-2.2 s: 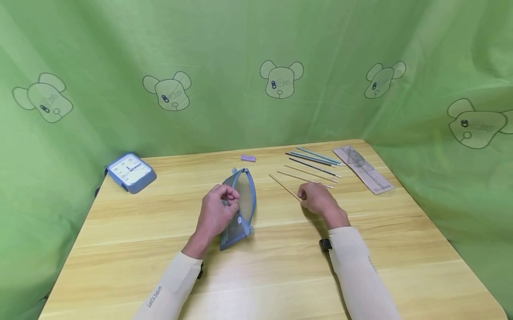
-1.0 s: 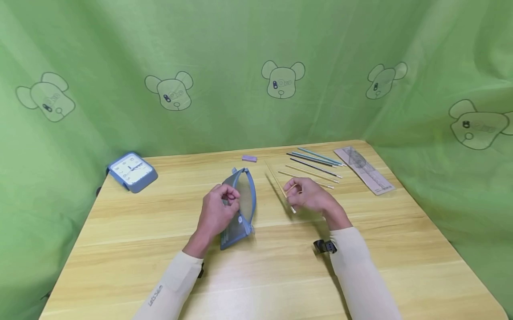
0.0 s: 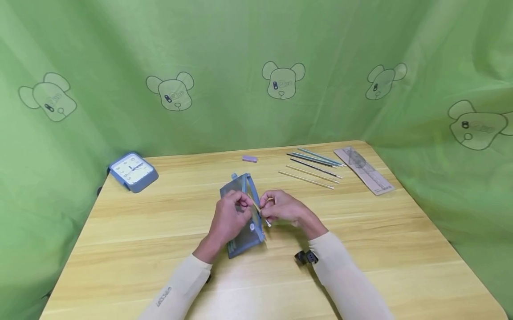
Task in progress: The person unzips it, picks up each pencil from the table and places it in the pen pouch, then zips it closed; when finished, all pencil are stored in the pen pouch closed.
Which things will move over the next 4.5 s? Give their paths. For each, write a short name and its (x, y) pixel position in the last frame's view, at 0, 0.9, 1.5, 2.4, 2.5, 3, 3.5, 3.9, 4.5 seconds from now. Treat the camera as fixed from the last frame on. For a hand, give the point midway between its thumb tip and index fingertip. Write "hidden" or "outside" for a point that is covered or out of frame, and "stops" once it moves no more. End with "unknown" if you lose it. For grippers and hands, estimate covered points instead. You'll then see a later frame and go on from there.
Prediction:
yellow pencil: (305, 180) (305, 180) (305, 180) (299, 186) (298, 187) (284, 196) (283, 199) (275, 193) (260, 207)
left hand: (262, 208) (254, 201) (252, 200) (251, 200) (251, 200) (251, 200) (250, 200) (249, 199) (260, 206)
right hand: (274, 211) (279, 197) (323, 181) (320, 191) (316, 193) (304, 203) (301, 207) (295, 201) (276, 208)

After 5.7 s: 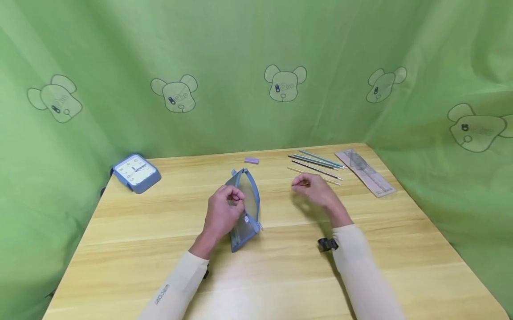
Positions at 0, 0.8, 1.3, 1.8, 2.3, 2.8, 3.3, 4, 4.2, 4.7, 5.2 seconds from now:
yellow pencil: (312, 175) (312, 177) (304, 187) (290, 193) (283, 196) (271, 189) (258, 202) hidden hidden hidden hidden
right hand: (305, 186) (333, 182) (321, 193) (311, 203) (305, 203) (297, 200) (280, 208) (266, 210) (271, 204) (324, 173) (335, 175)

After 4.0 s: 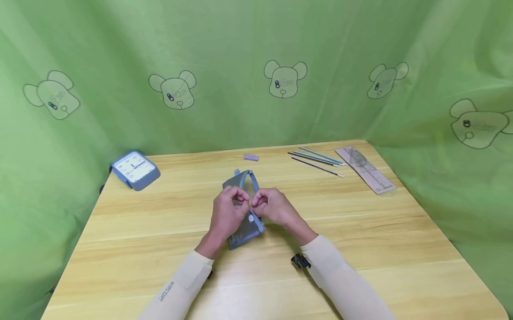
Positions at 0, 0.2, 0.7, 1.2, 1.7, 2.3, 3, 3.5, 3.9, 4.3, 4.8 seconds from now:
dark blue pencil: (317, 166) (317, 166) (317, 166) (317, 166) (316, 167) (307, 176) (295, 192) (279, 186) (259, 199) (254, 209) hidden
right hand: (266, 208) (271, 202) (324, 170) (335, 173) (336, 172) (326, 183) (312, 199) (296, 194) (279, 204) (267, 204) (264, 204)

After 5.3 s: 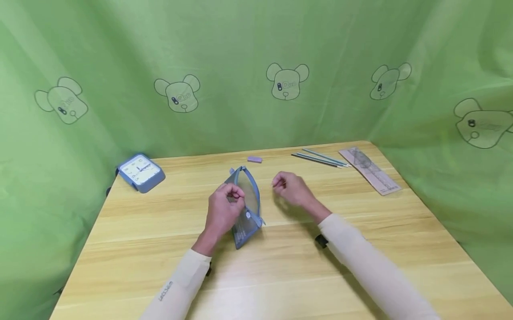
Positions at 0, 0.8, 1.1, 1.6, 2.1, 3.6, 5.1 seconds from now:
dark blue pencil: (317, 161) (315, 161) (313, 166) (303, 175) (284, 194) (258, 203) hidden
right hand: (288, 188) (336, 166) (333, 170) (321, 179) (305, 199) (274, 207) (321, 172)

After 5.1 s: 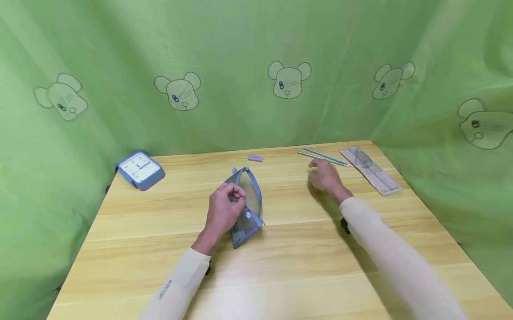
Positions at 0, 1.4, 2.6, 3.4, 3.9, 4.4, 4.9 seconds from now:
teal pencil: (323, 159) (316, 166) (284, 197) (263, 201) hidden hidden hidden
right hand: (322, 171) (336, 170) (301, 204) (279, 203) (266, 203) (288, 193) (342, 166)

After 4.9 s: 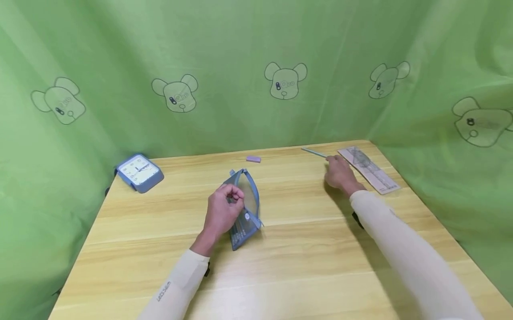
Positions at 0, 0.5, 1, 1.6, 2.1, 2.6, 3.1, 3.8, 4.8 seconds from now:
teal pencil: (323, 156) (322, 156) (317, 161) (294, 184) (288, 193) (272, 198) (256, 202) hidden hidden
right hand: (339, 166) (346, 160) (335, 163) (312, 191) (305, 199) (291, 205) (273, 207) (266, 207) (288, 192)

